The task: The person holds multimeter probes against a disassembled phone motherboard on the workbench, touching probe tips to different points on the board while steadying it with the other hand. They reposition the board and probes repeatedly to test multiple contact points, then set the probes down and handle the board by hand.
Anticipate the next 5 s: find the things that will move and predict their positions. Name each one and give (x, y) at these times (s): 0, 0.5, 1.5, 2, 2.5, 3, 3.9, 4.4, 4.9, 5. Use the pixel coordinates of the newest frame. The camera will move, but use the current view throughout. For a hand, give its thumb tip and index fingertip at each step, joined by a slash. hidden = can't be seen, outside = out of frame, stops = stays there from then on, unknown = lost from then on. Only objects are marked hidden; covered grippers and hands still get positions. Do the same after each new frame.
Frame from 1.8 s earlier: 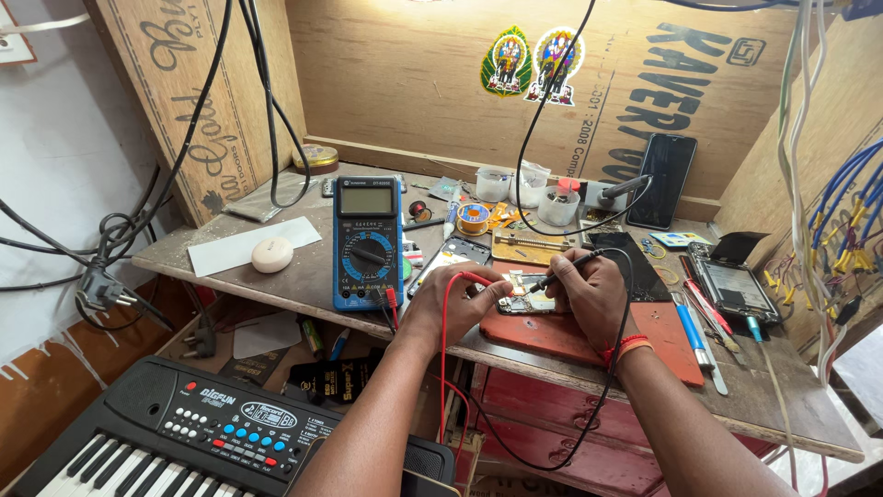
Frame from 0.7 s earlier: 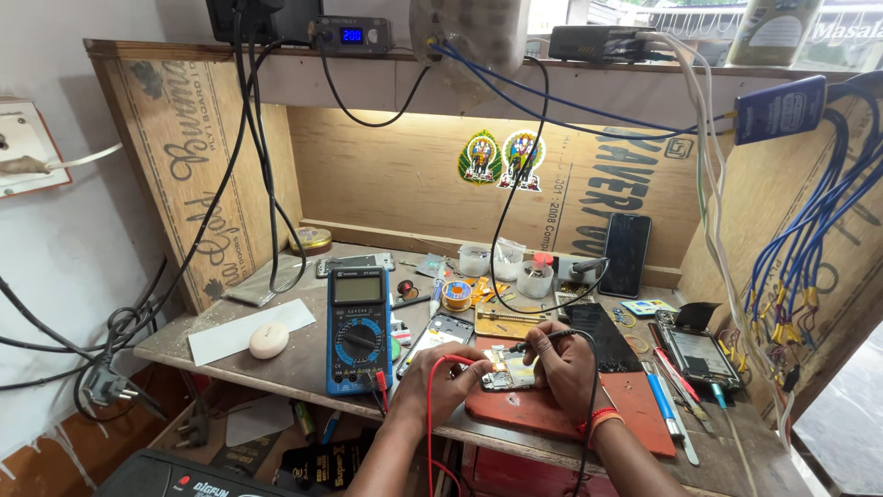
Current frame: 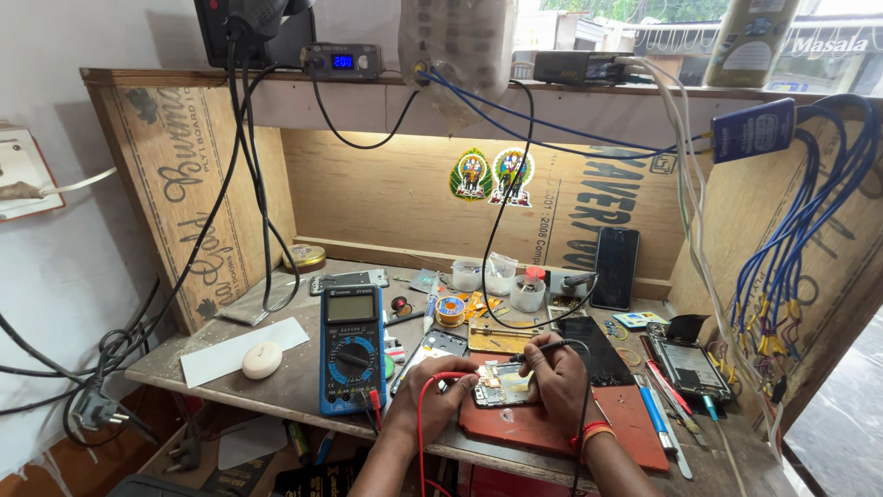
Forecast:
black multimeter probe: (535, 352) (534, 352) (526, 357) (523, 358) stops
left hand: (476, 379)/(472, 369) (475, 378)/(468, 362) (487, 369)/(477, 366) stops
right hand: (529, 346)/(527, 353) (522, 345)/(523, 355) (518, 351)/(516, 360) (515, 352)/(514, 362) (514, 353)/(515, 363) (513, 353)/(514, 366) (517, 352)/(513, 360) (514, 354)/(514, 361) stops

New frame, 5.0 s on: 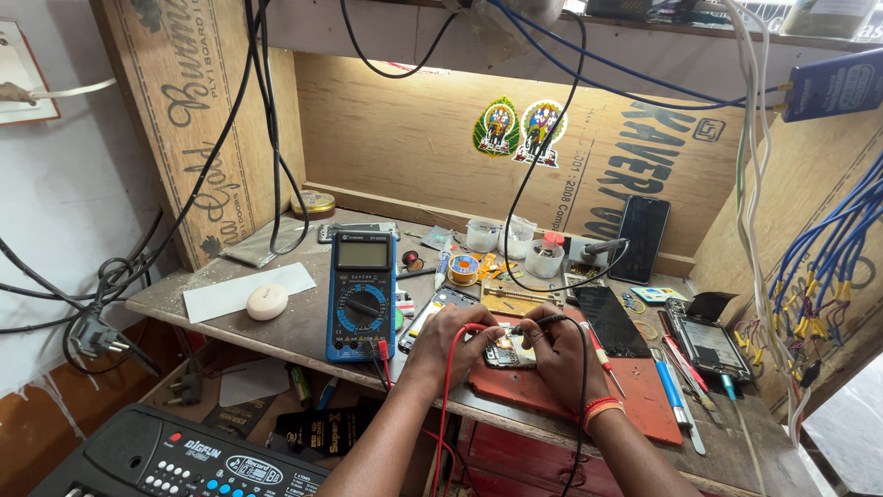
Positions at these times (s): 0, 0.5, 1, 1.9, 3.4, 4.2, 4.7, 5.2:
black multimeter probe: (530, 324) (532, 325) (556, 316) (547, 320) stops
left hand: (504, 331)/(491, 329) (504, 332)/(493, 329) (496, 315)/(485, 326) (499, 336)/(486, 332) (511, 342)/(495, 340) stops
right hand: (523, 321)/(526, 329) (525, 322)/(525, 330) (552, 302)/(546, 322) (534, 312)/(536, 322) (540, 306)/(534, 332) stops

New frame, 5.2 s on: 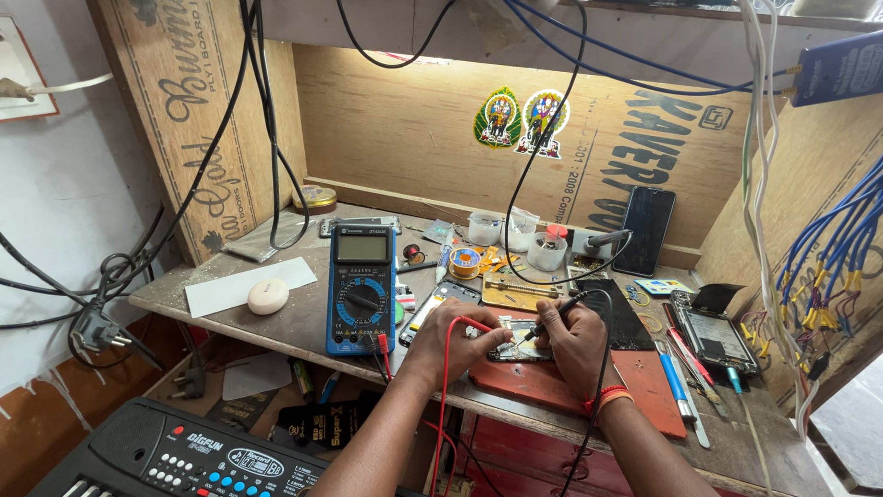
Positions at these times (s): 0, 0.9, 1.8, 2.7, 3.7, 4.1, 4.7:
red multimeter probe: (480, 326) (480, 326) (481, 327) (460, 308) (460, 310) (458, 309) (468, 312)
black multimeter probe: (552, 318) (553, 318) (552, 318) (533, 322) (529, 326) (534, 322) (538, 316)
left hand: (512, 335)/(498, 334) (512, 334)/(498, 335) (510, 333)/(497, 339) (489, 296)/(470, 312) (490, 303)/(471, 315) (489, 296)/(470, 314) (505, 309)/(494, 320)
right hand: (542, 301)/(539, 326) (543, 301)/(540, 326) (540, 302)/(540, 327) (528, 324)/(526, 323) (523, 326)/(517, 323) (530, 320)/(524, 321) (533, 316)/(527, 313)

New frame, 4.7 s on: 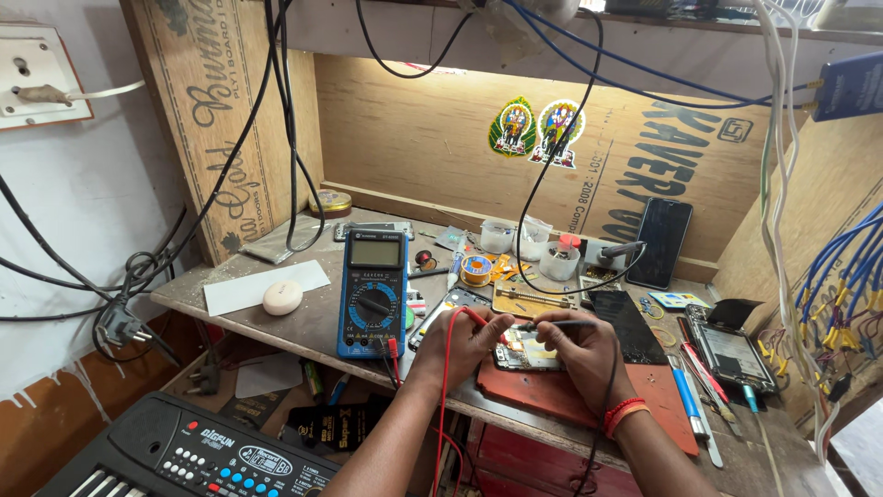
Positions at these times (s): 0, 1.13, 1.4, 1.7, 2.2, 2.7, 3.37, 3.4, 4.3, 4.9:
left hand: (514, 317)/(503, 328) (512, 318)/(499, 336) (507, 310)/(492, 332) (509, 314)/(491, 336) (505, 308)/(489, 337) (499, 305)/(490, 326) (498, 305)/(491, 327) (499, 305)/(491, 327) (505, 308)/(488, 335) (512, 316)/(496, 337)
right hand: (543, 326)/(537, 322) (543, 321)/(539, 331) (543, 326)/(538, 334) (538, 333)/(534, 341) (538, 333)/(534, 342) (537, 334)/(533, 342) (536, 335)/(532, 342) (536, 335)/(532, 342) (538, 333)/(533, 342) (560, 315)/(554, 337)

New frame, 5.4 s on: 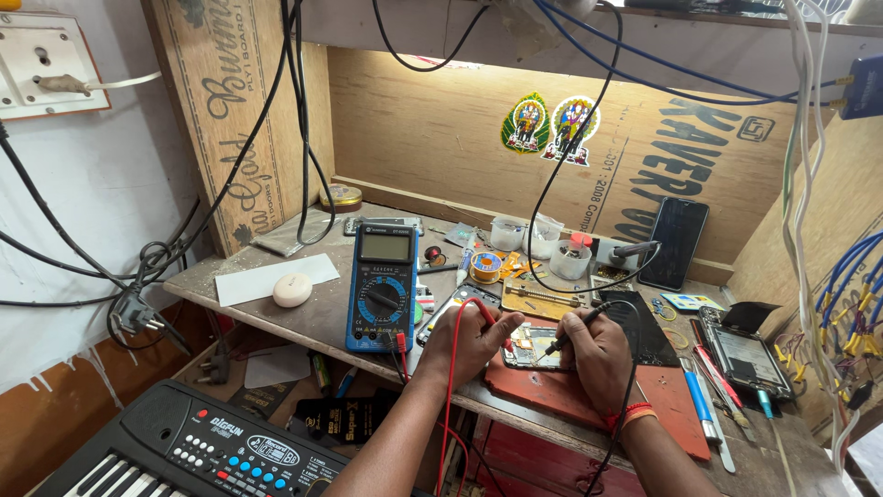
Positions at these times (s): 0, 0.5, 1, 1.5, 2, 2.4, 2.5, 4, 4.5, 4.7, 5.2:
black multimeter probe: (573, 330) (574, 330) (574, 331) (573, 331) (573, 333) (572, 333) (573, 333) (575, 327) (577, 317) (577, 313) (568, 320)
left hand: (524, 315)/(505, 330) (525, 315)/(511, 321) (526, 315)/(513, 321) (526, 315)/(512, 322) (527, 319)/(517, 324) (526, 319)/(516, 324) (525, 319)/(515, 323) (504, 308)/(500, 309) (504, 304)/(495, 311) (491, 298)/(483, 309) (494, 302)/(483, 310)
right hand: (569, 312)/(561, 336) (569, 314)/(561, 338) (570, 314)/(562, 338) (570, 314)/(562, 337) (572, 313)/(563, 337) (571, 313)/(563, 337) (570, 314)/(562, 338) (575, 302)/(566, 330) (569, 307)/(563, 318) (563, 305)/(552, 307) (554, 304)/(557, 302)

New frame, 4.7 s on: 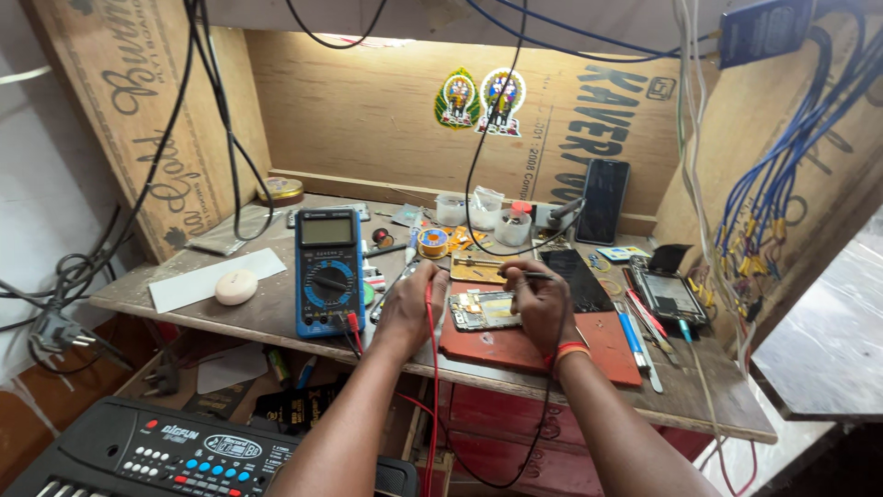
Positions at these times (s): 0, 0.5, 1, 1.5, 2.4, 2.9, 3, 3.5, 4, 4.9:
left hand: (442, 271)/(437, 283) (446, 275)/(437, 284) (444, 275)/(431, 262) (445, 275)/(432, 271) (444, 271)/(436, 283) (445, 269)/(437, 281) (444, 272)/(437, 283) (446, 273)/(438, 284) (442, 266)/(440, 293) (458, 274)/(445, 295)

